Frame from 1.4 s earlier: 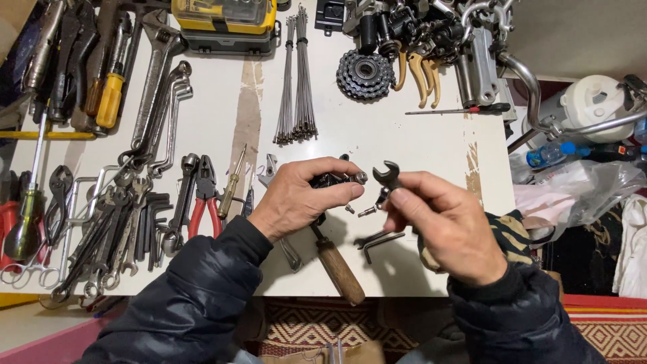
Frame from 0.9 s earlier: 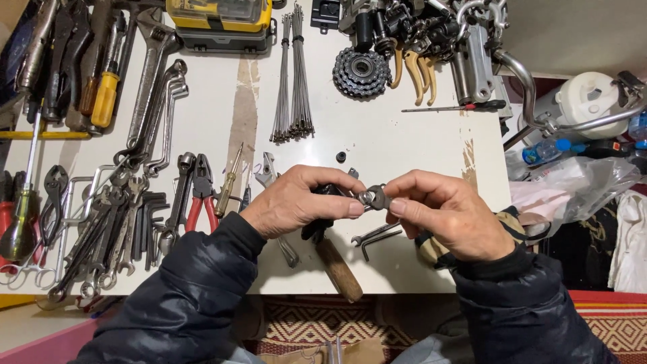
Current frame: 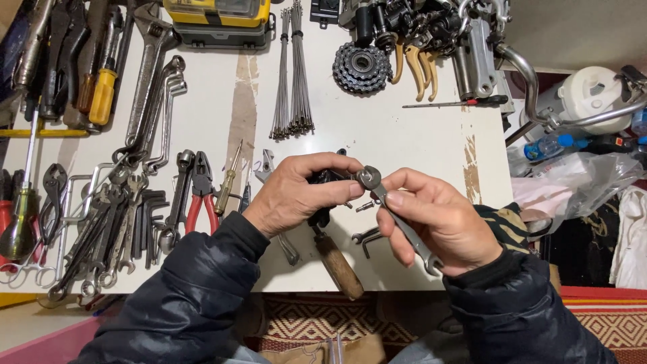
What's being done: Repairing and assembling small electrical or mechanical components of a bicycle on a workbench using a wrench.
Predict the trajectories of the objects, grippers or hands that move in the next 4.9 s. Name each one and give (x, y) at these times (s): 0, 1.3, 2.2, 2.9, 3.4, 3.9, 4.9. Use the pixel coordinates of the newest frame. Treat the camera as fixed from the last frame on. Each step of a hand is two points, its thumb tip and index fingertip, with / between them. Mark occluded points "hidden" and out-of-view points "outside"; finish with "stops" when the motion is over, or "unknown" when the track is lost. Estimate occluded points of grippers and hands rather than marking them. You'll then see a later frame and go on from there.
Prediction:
black brake master cylinder: (323, 184) (323, 210) (321, 180) (324, 206) (326, 220) (327, 221) (322, 181)
open-ended steel wrench: (401, 222) (399, 203) (402, 187) (397, 206) (398, 216) (398, 218) (408, 197)
left hand: (359, 190)/(361, 170) (358, 200)/(366, 190) (358, 177)/(355, 159) (360, 211)/(366, 195) (361, 225)/(370, 212) (361, 226)/(371, 212) (357, 179)/(357, 157)
right hand: (392, 195)/(378, 197) (381, 200)/(372, 185) (400, 184)/(385, 174) (390, 205)/(376, 194) (391, 214)/(377, 201) (391, 215)/(376, 206) (404, 186)/(396, 179)

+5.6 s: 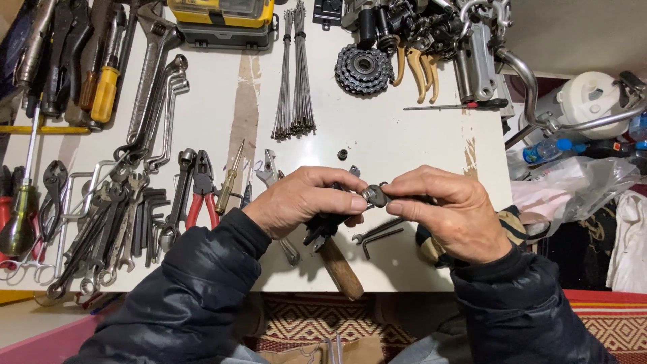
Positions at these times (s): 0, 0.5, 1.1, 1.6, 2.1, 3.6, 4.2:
black brake master cylinder: (327, 210) (335, 185) (336, 184) (332, 199) (332, 226) (353, 221) (354, 221)
open-ended steel wrench: (398, 202) (397, 206) (394, 201) (400, 205) (399, 229) (409, 223) (410, 221)
left hand: (365, 207)/(371, 197) (368, 196)/(367, 178) (371, 197)/(368, 174) (369, 209)/(372, 190) (366, 242)/(373, 224) (385, 245)/(376, 230) (387, 246)/(377, 229)
right hand: (386, 202)/(383, 186) (382, 211)/(384, 198) (382, 199)/(380, 192) (392, 196)/(377, 204) (389, 222)/(378, 226) (397, 219)/(400, 233) (397, 215)/(401, 231)

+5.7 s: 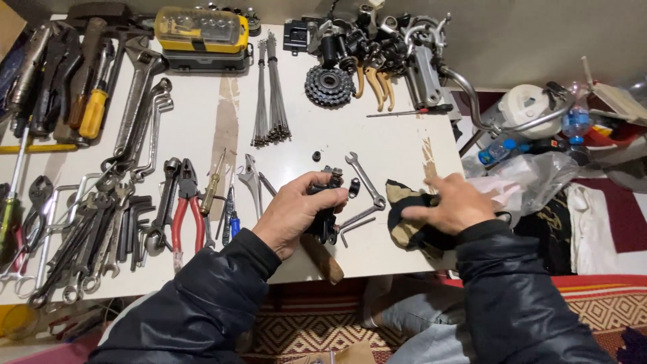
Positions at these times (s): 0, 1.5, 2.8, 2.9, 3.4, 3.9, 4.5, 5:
black brake master cylinder: (326, 207) (352, 221) (355, 218) (354, 216) (336, 252) (358, 232) (351, 224) (345, 220)
black and tan camouflage rag: (417, 216) (412, 232) (395, 249) (395, 248) (373, 209) (391, 238) (383, 229) (434, 199)
left hand: (346, 196)/(339, 187) (375, 236)/(373, 221) (372, 241)/(356, 214) (363, 236)/(360, 207) (363, 243)/(363, 226) (379, 244)/(371, 235) (382, 243)/(362, 218) (363, 207)/(364, 189)
right hand: (399, 213)/(428, 183) (416, 183)/(411, 194) (378, 203)/(373, 212) (378, 201)/(373, 207) (372, 208)/(366, 203) (380, 191)/(368, 201) (399, 175)/(378, 176) (435, 176)/(450, 179)

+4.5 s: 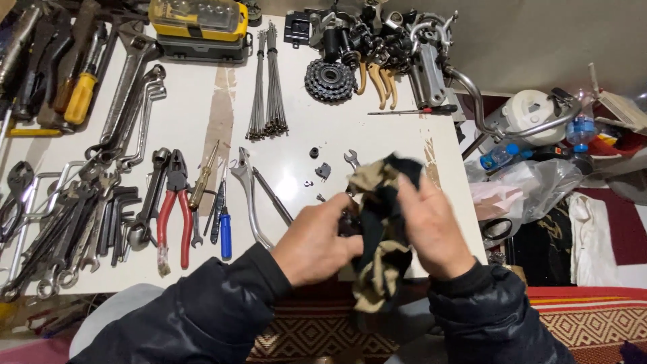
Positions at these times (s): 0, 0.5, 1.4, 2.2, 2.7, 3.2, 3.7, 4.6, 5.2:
black brake master cylinder: (347, 224) (340, 220) (338, 196) (351, 194) (349, 195) (349, 197) (347, 197) (350, 187) (338, 199)
black and tan camouflage rag: (380, 231) (436, 201) (419, 181) stops
left hand: (379, 246)/(358, 219) (360, 206)/(361, 188) (333, 164)/(339, 163) (329, 158)/(348, 181) (328, 157)/(347, 184) (330, 162)/(344, 178) (331, 165)/(341, 167) (341, 179)/(343, 156) (336, 171)/(352, 197)
right hand: (399, 174)/(377, 175) (437, 178)/(453, 181) (352, 220)/(348, 182) (377, 182)/(361, 181) (376, 181)/(360, 181) (374, 190)/(363, 179) (372, 199)/(364, 174) (366, 205)/(368, 163) (354, 213)/(349, 173)

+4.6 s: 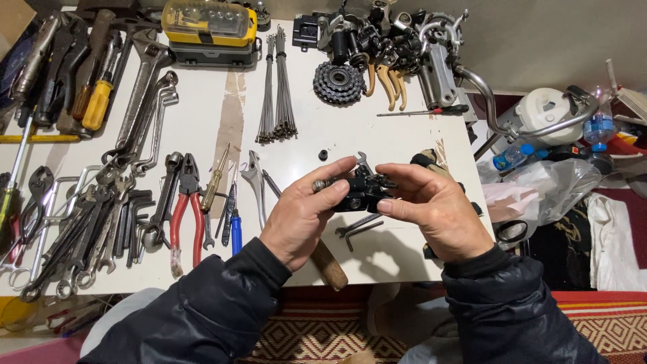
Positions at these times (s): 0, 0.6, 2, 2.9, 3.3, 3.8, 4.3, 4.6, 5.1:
black brake master cylinder: (358, 189) (346, 201) (284, 196) (283, 182) (243, 158) (268, 163) (278, 165) (279, 162) (296, 165)
small black brake switch: hidden (330, 171) (332, 173) (316, 174) (309, 174) (309, 173) (317, 160) (321, 151) (332, 141)
left hand: (348, 182)/(351, 158) (343, 174)/(360, 199) (279, 165)/(288, 195) (271, 152)/(284, 176) (221, 122)/(243, 148) (252, 133)/(264, 161) (263, 136)/(276, 163) (264, 137)/(276, 162) (284, 141)/(293, 165)
right hand: (374, 207)/(376, 165) (362, 215)/(356, 175) (341, 179)/(329, 165) (335, 168)/(329, 157) (331, 176)/(329, 167) (316, 173)/(311, 172) (317, 174)/(320, 172) (328, 158)/(326, 147) (341, 151)/(329, 143)

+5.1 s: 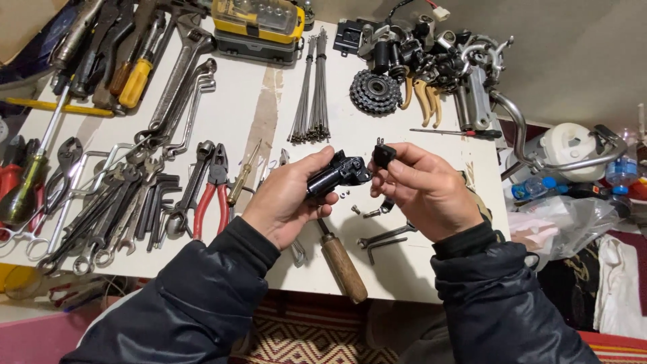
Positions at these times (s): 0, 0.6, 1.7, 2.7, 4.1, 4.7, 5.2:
black brake master cylinder: (340, 173) (353, 171) (359, 189) (371, 195) (358, 171) (334, 141) (310, 128)
small black brake switch: (383, 155) (399, 157) (382, 184) (388, 192) (381, 183) hidden hidden
left hand: (333, 147)/(335, 173) (346, 173)/(356, 171) (359, 186)/(361, 191) (372, 184)/(367, 194) (396, 179)/(370, 167) (363, 141)/(335, 136) (332, 124)/(311, 123)
right hand: (389, 165)/(376, 155) (410, 165)/(389, 157) (388, 190)/(384, 170) (395, 201)/(392, 183) (384, 187)/(388, 164) (387, 168)/(386, 160) (353, 196)/(352, 185)

